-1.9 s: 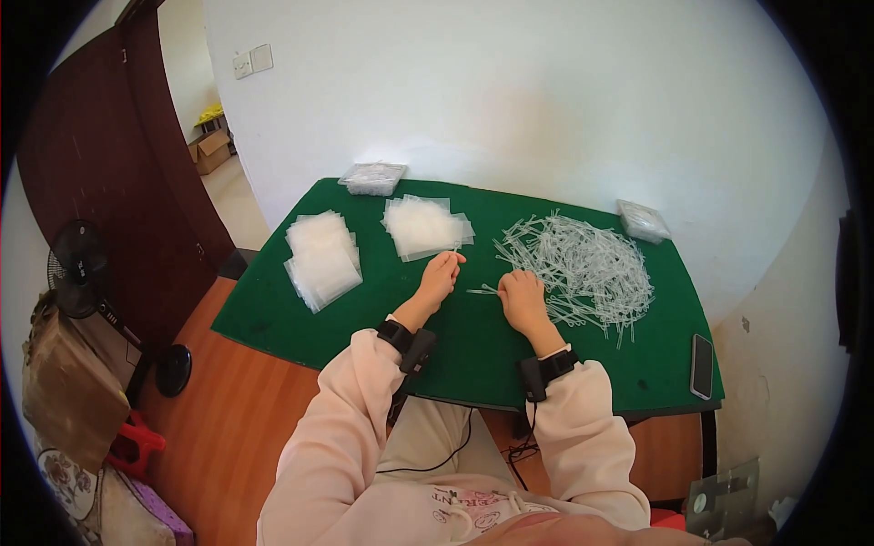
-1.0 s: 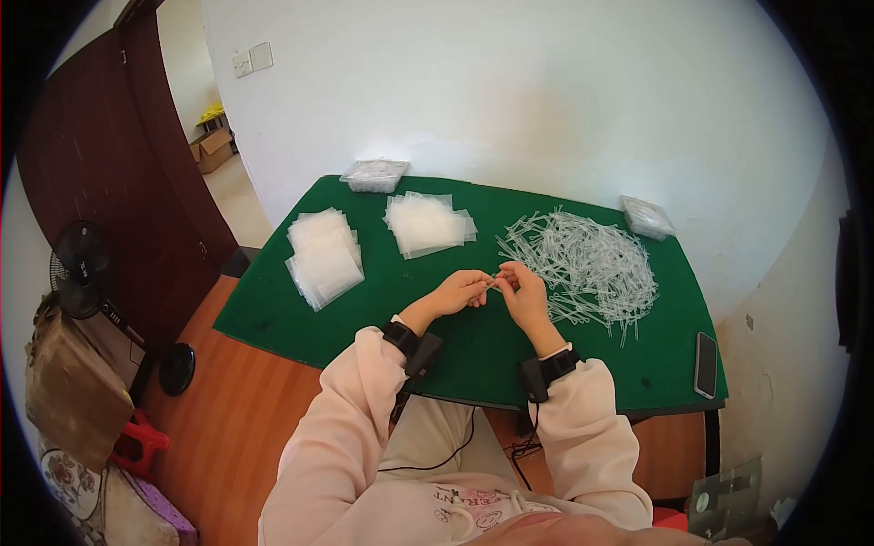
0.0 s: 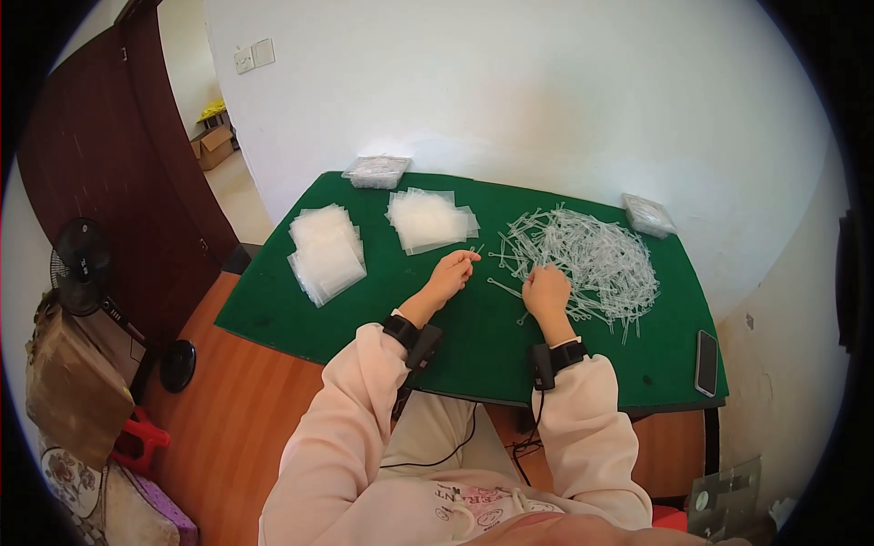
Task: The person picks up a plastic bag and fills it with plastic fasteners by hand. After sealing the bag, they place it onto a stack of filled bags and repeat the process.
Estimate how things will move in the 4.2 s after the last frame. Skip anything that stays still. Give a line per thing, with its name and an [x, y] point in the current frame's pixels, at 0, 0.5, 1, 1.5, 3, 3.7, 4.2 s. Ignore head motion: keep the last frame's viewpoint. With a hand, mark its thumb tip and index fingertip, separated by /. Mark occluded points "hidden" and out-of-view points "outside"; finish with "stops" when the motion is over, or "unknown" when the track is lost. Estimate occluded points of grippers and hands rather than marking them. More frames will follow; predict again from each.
bunch of clear plastic fasteners: [467, 261] [464, 257] [476, 267] [463, 264] [484, 275] [473, 257] [470, 257]
left hand: [470, 258]/[479, 261] [466, 246]/[473, 255] [474, 252]/[481, 261] [465, 248]/[472, 258] [488, 269]/[494, 276] [474, 256]/[485, 260] [473, 254]/[486, 253]
right hand: [531, 282]/[534, 279] [499, 276]/[498, 279] [500, 284]/[505, 282] [511, 283]/[516, 281] [510, 275]/[511, 272] [529, 277]/[535, 267] [520, 274]/[523, 273]

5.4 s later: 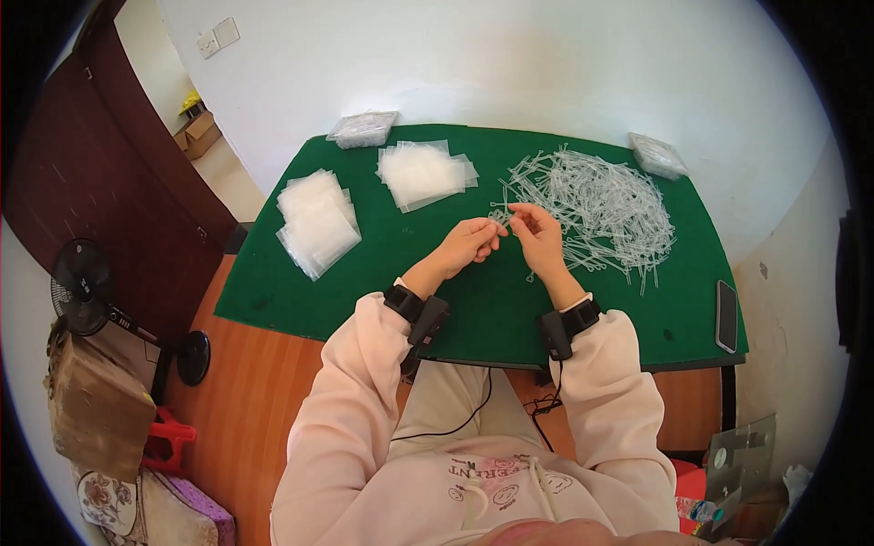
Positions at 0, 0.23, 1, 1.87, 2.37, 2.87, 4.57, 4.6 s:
bunch of clear plastic fasteners: [493, 227] [488, 224] [493, 222] [488, 217] [485, 215] [490, 224] [475, 209] [478, 207]
right hand: [512, 221]/[510, 208] [513, 220]/[512, 208] [509, 221]/[506, 217] [527, 231]/[525, 228] [514, 220]/[512, 213] [513, 219]/[514, 212] [513, 206]/[510, 202] [514, 207]/[511, 204]

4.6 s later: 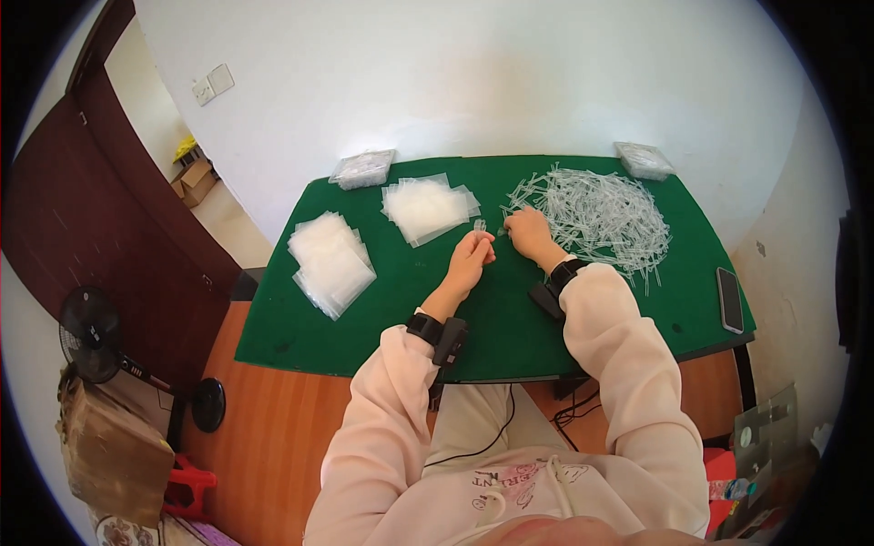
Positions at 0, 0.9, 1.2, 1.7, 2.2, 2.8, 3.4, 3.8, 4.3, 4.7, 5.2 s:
bunch of clear plastic fasteners: [481, 235] [488, 236] [473, 237] [489, 247] [483, 254] [476, 236] [489, 257] [469, 239] [446, 232] [470, 239] [437, 232]
left hand: [486, 235]/[493, 240] [497, 245]/[499, 253] [485, 235]/[492, 245] [499, 252]/[502, 261] [488, 256]/[491, 255] [482, 238]/[487, 245] [504, 261]/[505, 268] [488, 242]/[490, 241] [466, 232]/[468, 236] [478, 241]/[475, 242] [448, 227]/[452, 231]
right hand: [513, 230]/[510, 228] [497, 239]/[490, 230] [513, 240]/[506, 235] [521, 240]/[526, 239] [491, 256]/[492, 253] [536, 283]/[554, 276] [542, 276]/[548, 274] [508, 255]/[511, 254] [506, 244]/[507, 245] [505, 249]/[505, 247] [483, 227]/[485, 217]

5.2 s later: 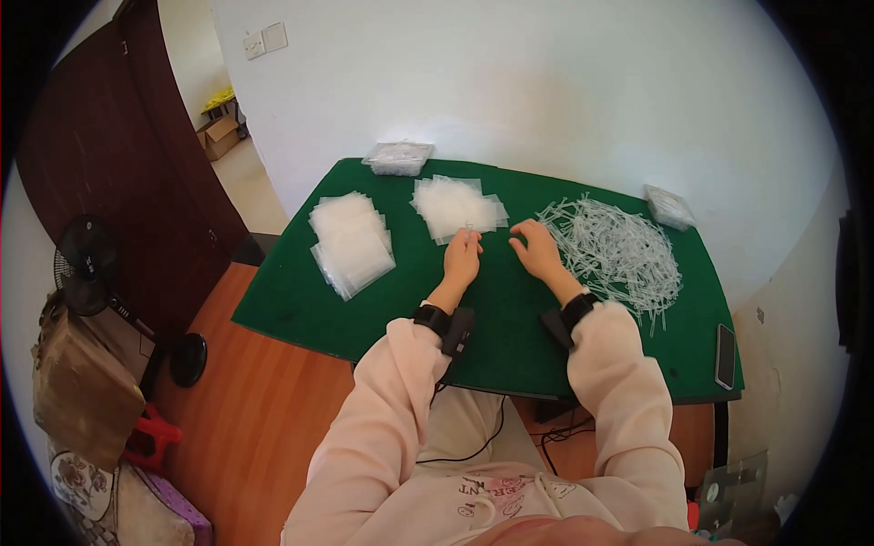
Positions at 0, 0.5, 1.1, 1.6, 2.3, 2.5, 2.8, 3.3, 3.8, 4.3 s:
bunch of clear plastic fasteners: [467, 236] [457, 234] [447, 230] [443, 228] [485, 248] [489, 241] [488, 248] [480, 241] [480, 248] [507, 263]
clear plastic zip bag: [481, 216] [475, 217] [480, 218] [498, 218] [522, 237] [543, 279] [539, 277] [531, 270] [517, 273] [516, 272]
left hand: [479, 234]/[481, 239] [466, 228]/[472, 239] [449, 220]/[459, 227] [445, 219]/[458, 226] [492, 243]/[494, 253] [499, 240]/[501, 252] [501, 244]/[500, 257] [492, 233]/[500, 246] [468, 213]/[492, 218] [499, 233]/[517, 231]
right hand: [512, 241]/[516, 232] [485, 241]/[489, 240] [491, 240]/[491, 237] [521, 227]/[522, 226] [554, 239]/[554, 237] [574, 293]/[574, 283] [536, 291]/[536, 258] [522, 292]/[523, 245] [506, 287]/[521, 238] [503, 286]/[520, 236]

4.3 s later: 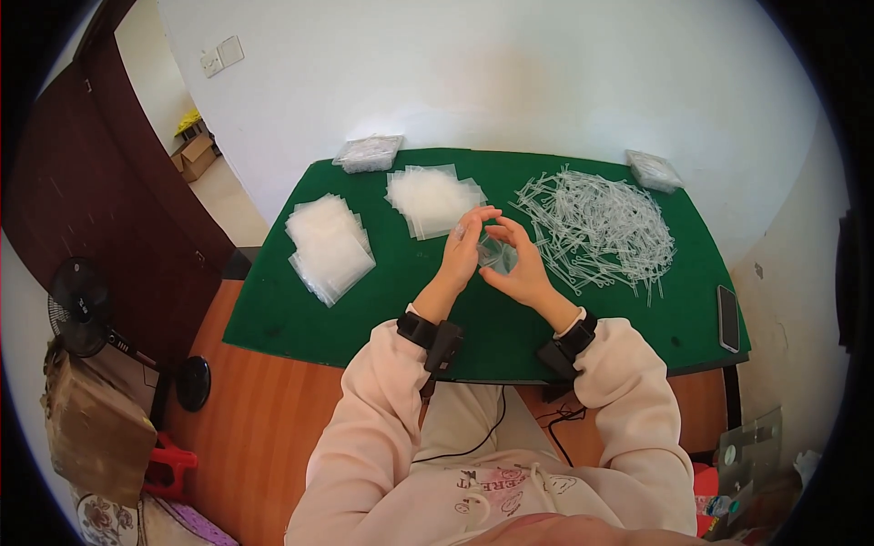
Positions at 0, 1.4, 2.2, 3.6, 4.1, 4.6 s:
bunch of clear plastic fasteners: [488, 247] [508, 234] [496, 250] [503, 292] [512, 298] [514, 284]
clear plastic zip bag: [497, 255] [503, 258] [498, 241] [505, 288] [512, 295] [515, 282]
left hand: [476, 217]/[495, 212] [490, 231]/[503, 226] [502, 249]/[503, 243] [497, 258]/[493, 264] [503, 267]/[500, 267] [492, 259]/[490, 259]
right hand: [486, 271]/[498, 217] [509, 238]/[530, 205] [507, 243]/[508, 241] [512, 260]/[515, 262] [510, 268]/[513, 269] [527, 257]/[530, 257]

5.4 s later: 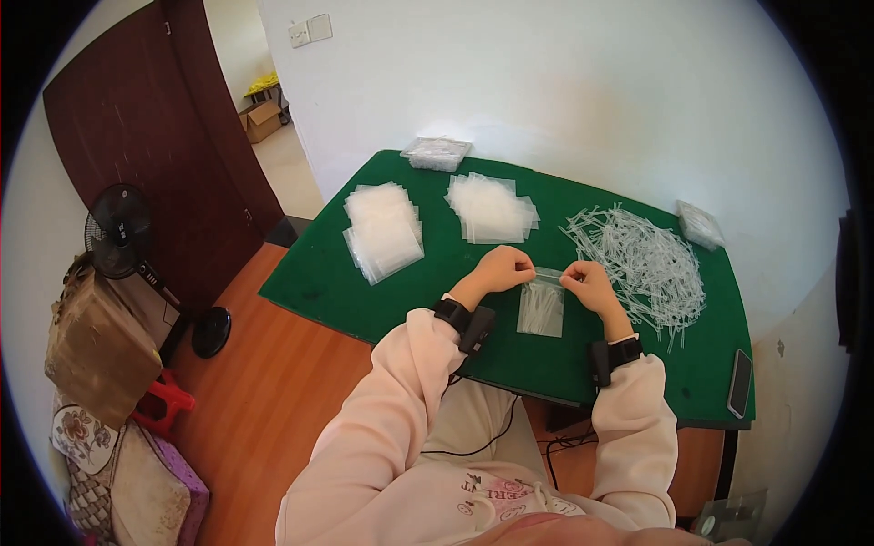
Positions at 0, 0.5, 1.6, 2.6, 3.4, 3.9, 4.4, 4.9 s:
clear plastic zip bag: [541, 302] [542, 306] [541, 284] [535, 305] [538, 300] [535, 313] stops
left hand: [530, 276]/[527, 274] [529, 278]/[526, 276] [524, 258]/[519, 264] [542, 279]/[537, 281] [528, 272]/[523, 274] [532, 284]/[528, 282] stops
right hand: [561, 280]/[564, 281] [554, 284]/[557, 281] [574, 258]/[574, 261] [546, 274]/[547, 279] [557, 273]/[560, 276] [544, 286]/[549, 284] [554, 280]/[559, 283] [553, 282]/[558, 283]

